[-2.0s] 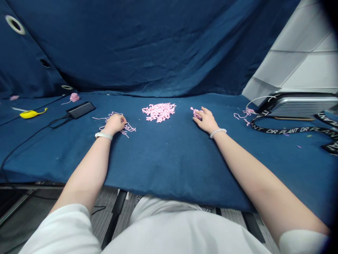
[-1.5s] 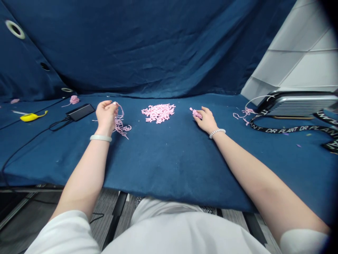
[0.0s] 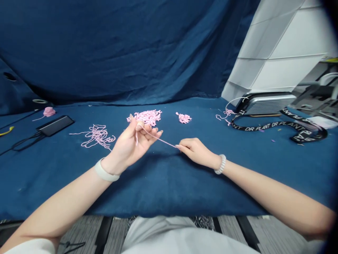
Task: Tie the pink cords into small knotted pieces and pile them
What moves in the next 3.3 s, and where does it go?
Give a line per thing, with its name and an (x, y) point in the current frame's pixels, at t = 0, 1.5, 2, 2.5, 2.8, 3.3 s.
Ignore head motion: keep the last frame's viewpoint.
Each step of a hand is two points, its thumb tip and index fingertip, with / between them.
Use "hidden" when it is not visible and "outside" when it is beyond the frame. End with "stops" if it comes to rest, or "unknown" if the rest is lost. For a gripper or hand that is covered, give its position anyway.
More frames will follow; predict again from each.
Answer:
pink cord: (157, 138) (194, 136) (185, 130) (179, 125) (168, 145) (175, 127)
right hand: (178, 146)/(184, 155) (161, 183)/(154, 160) unknown

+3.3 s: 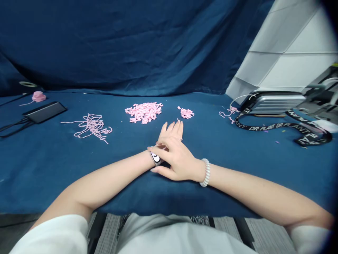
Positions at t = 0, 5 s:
pink cord: (178, 121) (179, 130)
right hand: (154, 172)/(148, 148) (164, 168)/(158, 161)

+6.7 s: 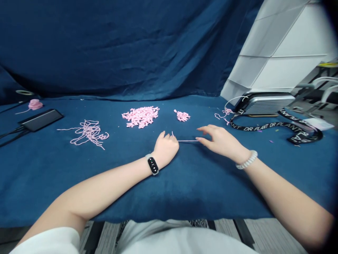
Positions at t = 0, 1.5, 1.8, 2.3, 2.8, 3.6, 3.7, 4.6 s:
pink cord: (187, 141) (175, 152) (173, 137) (173, 147) (172, 151) (174, 150) (173, 151) (195, 128)
left hand: (172, 142)/(173, 142) (176, 144)/(180, 141) (163, 128)/(172, 118) (173, 137)/(178, 131) (174, 139)/(180, 132) (175, 140)/(180, 132) (175, 140)/(180, 133) (178, 140)/(181, 134)
right hand: (198, 138)/(197, 131) (167, 193)/(157, 168) (180, 158)/(171, 145) (173, 167)/(162, 155) (167, 172)/(150, 163) (167, 169)/(156, 160) (166, 172)/(154, 161) (217, 116)/(219, 110)

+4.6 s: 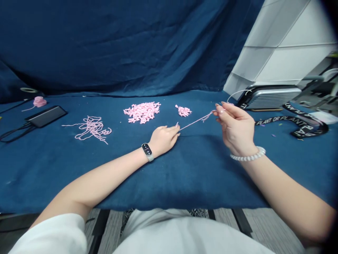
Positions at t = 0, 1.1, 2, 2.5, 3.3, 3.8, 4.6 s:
pink cord: (195, 122) (185, 120) (195, 122) (186, 131) (162, 122) (158, 127) (171, 125)
left hand: (179, 134)/(182, 128) (163, 105)/(163, 103) (167, 112)/(166, 114) (171, 111)/(169, 113) (170, 103)/(172, 99) (170, 109)/(165, 104) (164, 96)/(164, 100)
right hand: (218, 110)/(221, 103) (211, 123)/(207, 123) (266, 95)/(228, 114) (208, 117)/(206, 111) (171, 95)/(172, 105) (167, 102)/(171, 115) (194, 68)/(189, 76)

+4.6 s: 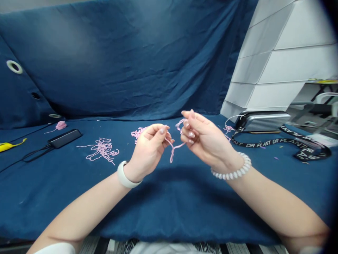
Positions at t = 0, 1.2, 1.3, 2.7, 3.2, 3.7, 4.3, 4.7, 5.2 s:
pink cord: (173, 149) (180, 153) (177, 156) (204, 123) (199, 119) (202, 117) (203, 119) (196, 119) (198, 108)
left hand: (167, 128)/(168, 130) (185, 141)/(182, 143) (184, 140)/(182, 144) (200, 127)/(201, 128) (196, 127)/(198, 129) (193, 122)/(195, 127) (208, 116)/(195, 121) (205, 116)/(193, 118) (202, 110)/(191, 117)
right hand: (187, 111)/(184, 114) (172, 129)/(168, 118) (175, 127)/(170, 119) (213, 128)/(197, 119) (198, 130)/(195, 129) (210, 123)/(215, 129) (251, 72)/(226, 90) (201, 128)/(198, 135) (211, 103)/(213, 109)

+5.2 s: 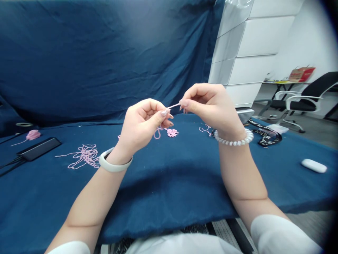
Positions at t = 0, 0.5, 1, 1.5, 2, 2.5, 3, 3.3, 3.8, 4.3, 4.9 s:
pink cord: (171, 108) (169, 132) (157, 167) (163, 174) (167, 179) (165, 185) (164, 187) (164, 186) (165, 188) (165, 187) (176, 159)
left hand: (173, 109)/(167, 115) (171, 135)/(167, 138) (156, 151)/(155, 153) (165, 160)/(165, 162) (168, 166)/(168, 171) (171, 170)/(168, 175) (172, 173)/(170, 180) (172, 173)/(169, 181) (173, 174)/(171, 180) (171, 172)/(172, 179) (172, 173)/(172, 175)
right hand: (179, 103)/(184, 108) (180, 110)/(182, 117) (172, 150)/(173, 156) (170, 158)/(170, 165) (168, 162)/(169, 168) (168, 163)/(169, 169) (166, 165)/(168, 172) (167, 162)/(163, 164) (168, 170)/(159, 172) (167, 162)/(169, 170) (183, 141)/(183, 143)

